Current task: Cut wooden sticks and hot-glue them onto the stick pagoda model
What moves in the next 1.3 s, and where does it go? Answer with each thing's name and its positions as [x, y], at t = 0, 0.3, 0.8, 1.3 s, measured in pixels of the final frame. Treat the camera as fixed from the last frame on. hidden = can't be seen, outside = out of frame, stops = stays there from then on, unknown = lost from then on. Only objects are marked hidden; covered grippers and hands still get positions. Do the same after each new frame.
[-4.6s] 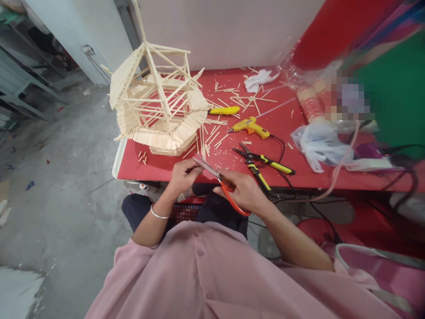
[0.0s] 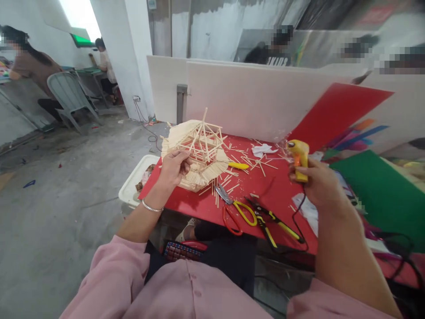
yellow hot glue gun: hidden [300, 124] [220, 99] [215, 102]

